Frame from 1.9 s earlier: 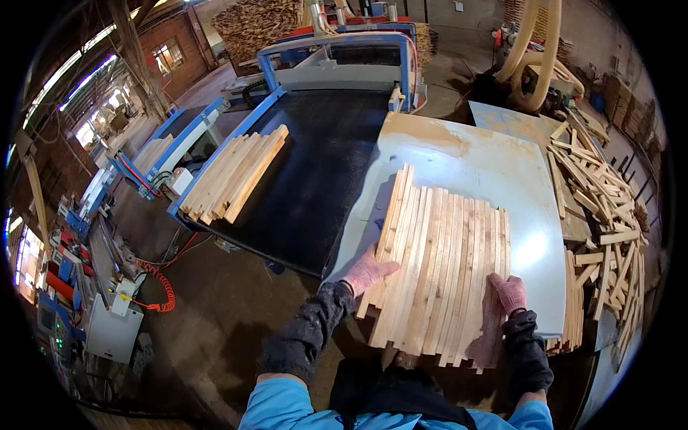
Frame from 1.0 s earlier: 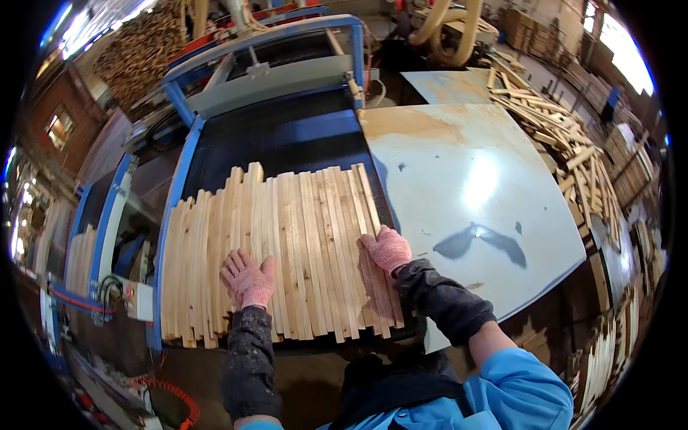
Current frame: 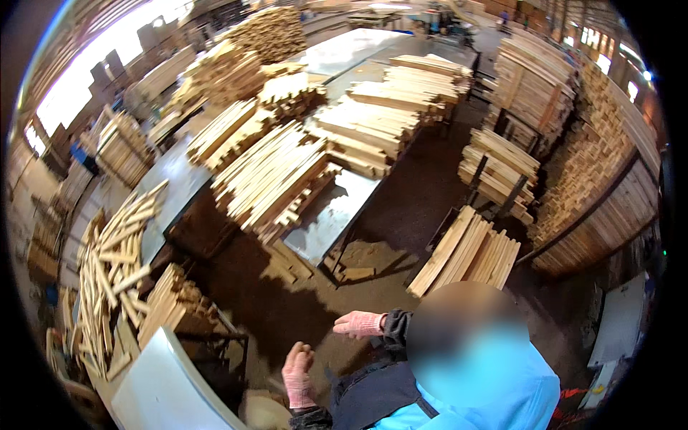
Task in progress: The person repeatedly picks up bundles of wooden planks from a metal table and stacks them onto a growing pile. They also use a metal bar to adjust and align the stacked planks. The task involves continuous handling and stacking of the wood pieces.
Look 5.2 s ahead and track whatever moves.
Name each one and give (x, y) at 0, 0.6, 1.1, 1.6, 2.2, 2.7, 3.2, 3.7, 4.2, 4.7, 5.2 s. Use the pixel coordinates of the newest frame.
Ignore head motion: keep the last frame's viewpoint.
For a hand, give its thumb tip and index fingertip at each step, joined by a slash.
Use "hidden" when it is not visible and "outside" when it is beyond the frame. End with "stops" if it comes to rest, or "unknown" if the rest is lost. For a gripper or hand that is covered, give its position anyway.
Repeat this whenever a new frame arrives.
staggered bundle of wooden planks: (385, 99) (385, 99) (385, 99) (415, 72) (408, 75) (395, 83) (388, 87) (350, 92) (243, 195) (205, 416) outside
left hand: (301, 353)/(300, 344) (312, 237)/(314, 238) (358, 138)/(358, 140) (399, 108)/(398, 115) (394, 107)/(385, 112) (384, 113)/(366, 115) (391, 108)/(374, 114) (356, 115)/(329, 125) (277, 221)/(241, 256) outside outside
right hand: (335, 329)/(336, 334) (369, 229)/(368, 232) (431, 123)/(444, 117) (451, 95)/(460, 92) (448, 100)/(451, 99) (414, 91)/(423, 98) (418, 97)/(423, 101) (374, 86)/(384, 88) (259, 150)/(271, 149) (179, 358)/(184, 341) (177, 424)/(173, 404)

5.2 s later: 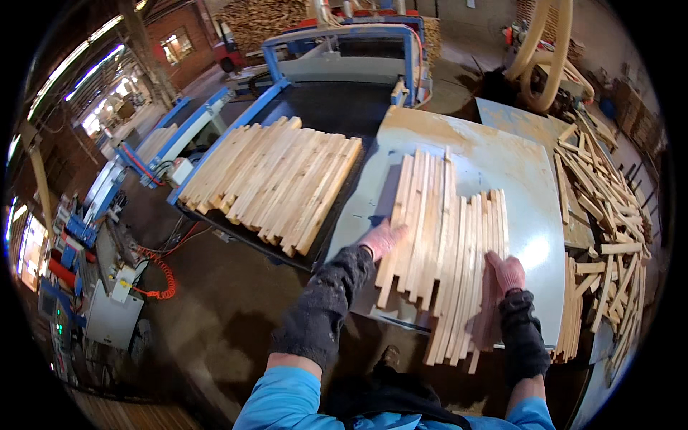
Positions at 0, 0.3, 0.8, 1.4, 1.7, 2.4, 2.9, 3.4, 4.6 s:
bundle of pale wooden planks: (299, 183) (299, 183) (296, 187) (316, 199) (315, 200) (340, 110) (340, 110) (340, 110) hidden
staggered bundle of wooden planks: (446, 247) (433, 233) (440, 235) (440, 235) (440, 235) (440, 235) (440, 235) (440, 235) (428, 222)
left hand: (411, 228)/(393, 220) (388, 220)/(377, 217) (332, 215)/(329, 189) (181, 181)/(175, 168) (175, 186)/(165, 176) (253, 303)/(253, 303) (251, 312)/(251, 311) (261, 250)/(279, 257) (389, 247)/(384, 216)
right hand: (490, 255)/(505, 266) (481, 242)/(497, 249) (367, 216)/(385, 196) (344, 206)/(359, 203) (333, 195)/(347, 198) (329, 215)/(345, 210) (324, 215)/(335, 208) (443, 346)/(470, 366) (498, 234)/(499, 249)

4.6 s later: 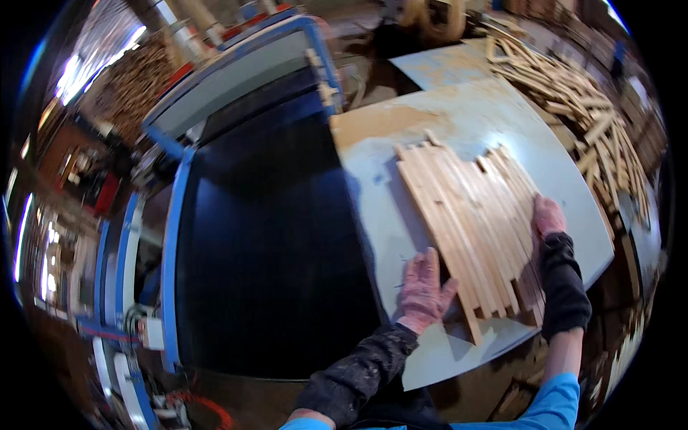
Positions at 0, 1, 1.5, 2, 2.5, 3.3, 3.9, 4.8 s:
staggered bundle of wooden planks: (475, 226) (244, 306) (218, 310) hidden hidden hidden hidden hidden
left hand: (456, 282)/(429, 251) (223, 322)/(199, 306) (194, 301)/(186, 283) outside (514, 427)/(518, 417) unknown
right hand: (539, 194)/(541, 207) (276, 305)/(300, 304) (237, 337)/(251, 333) outside outside unknown

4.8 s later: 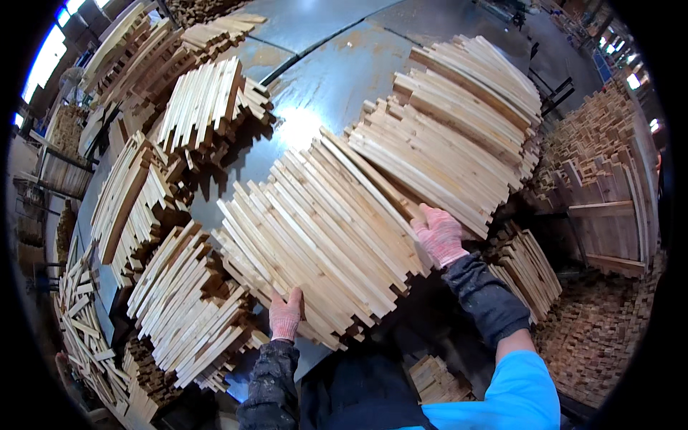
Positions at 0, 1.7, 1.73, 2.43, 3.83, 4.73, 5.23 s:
wide bundle of wooden planks: (323, 236) (153, 427) outside outside hidden hidden hidden
left hand: (297, 292)/(275, 290) outside/(176, 427) outside outside unknown
right hand: (415, 221)/(424, 210) (160, 383)/(179, 363) (157, 387)/(176, 370) outside unknown

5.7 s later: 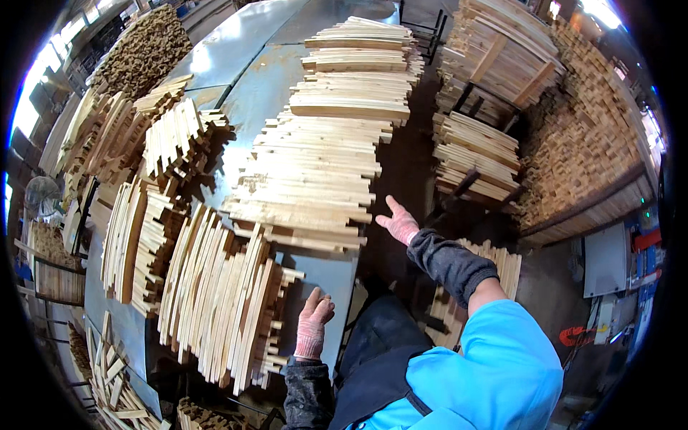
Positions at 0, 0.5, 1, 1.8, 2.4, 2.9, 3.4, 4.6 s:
bundle of planks with a rough brown patch: (306, 188) (307, 178) (303, 182) (319, 199) (336, 200) (329, 187) (229, 279) outside
left hand: (324, 300)/(318, 290) (317, 239)/(304, 240) (319, 233)/(305, 240) (343, 240)/(318, 255) (342, 236)/(330, 246) (332, 231)/(315, 242) (286, 350)/(262, 357) outside
right hand: (379, 219)/(391, 197) (388, 150)/(385, 135) (395, 157)/(389, 145) (363, 151)/(373, 145) (371, 152)/(374, 161) (377, 139)/(378, 149) (267, 176)/(277, 188) outside

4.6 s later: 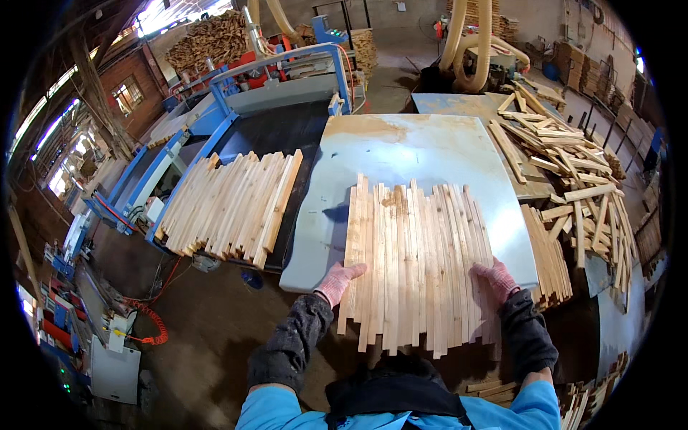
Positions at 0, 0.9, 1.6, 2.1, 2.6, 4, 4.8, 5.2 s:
wide bundle of wooden planks: (253, 206) (252, 203) (234, 206) (234, 202) (259, 152) hidden hidden hidden
bundle of planks with a rough brown patch: (417, 263) (389, 214) (377, 208) (377, 208) (377, 208) hidden hidden hidden
left hand: (363, 267)/(360, 263) (298, 216)/(285, 194) (190, 210)/(174, 201) (161, 213)/(153, 206) (215, 255)/(232, 260) outside outside outside
right hand: (476, 264)/(477, 257) (417, 206)/(439, 192) (296, 220)/(314, 209) (293, 212)/(309, 209) (283, 237)/(299, 232) outside unknown

